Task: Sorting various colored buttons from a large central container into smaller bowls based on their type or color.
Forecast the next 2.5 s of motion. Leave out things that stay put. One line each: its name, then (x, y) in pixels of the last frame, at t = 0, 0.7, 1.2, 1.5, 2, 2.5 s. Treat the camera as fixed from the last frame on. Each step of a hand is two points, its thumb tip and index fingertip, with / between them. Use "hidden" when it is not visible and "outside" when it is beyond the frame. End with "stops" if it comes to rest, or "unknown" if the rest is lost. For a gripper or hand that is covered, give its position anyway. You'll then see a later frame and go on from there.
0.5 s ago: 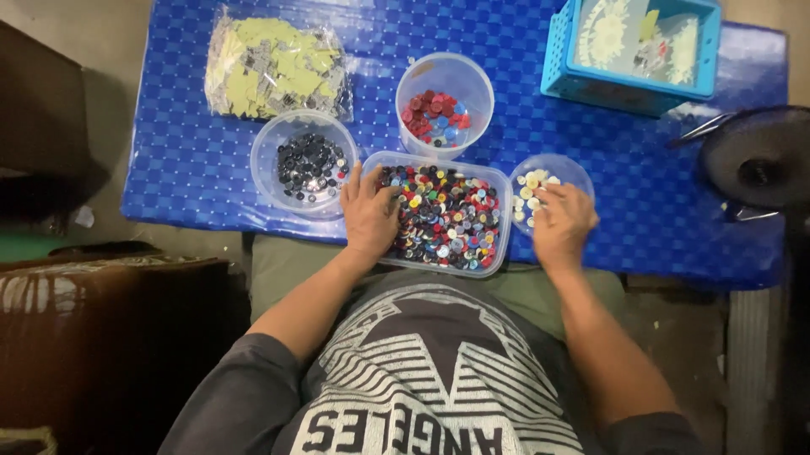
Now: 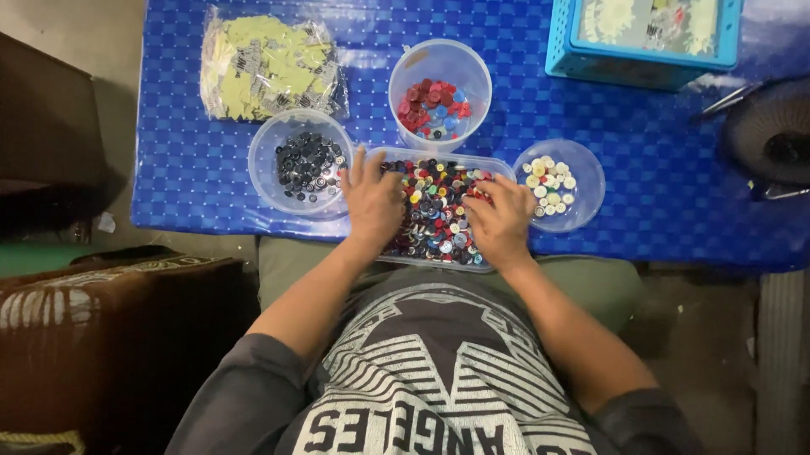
small white button: hidden hidden (423, 190) (521, 167) hidden hidden
left hand: (401, 184)/(401, 182) (389, 201)/(388, 190) (385, 204)/(382, 193) (398, 202)/(395, 191) stops
right hand: (467, 205)/(466, 201) (433, 195)/(441, 198) (417, 202)/(430, 201) (513, 173)/(516, 178) (455, 226)/(460, 223) (472, 216)/(474, 209)

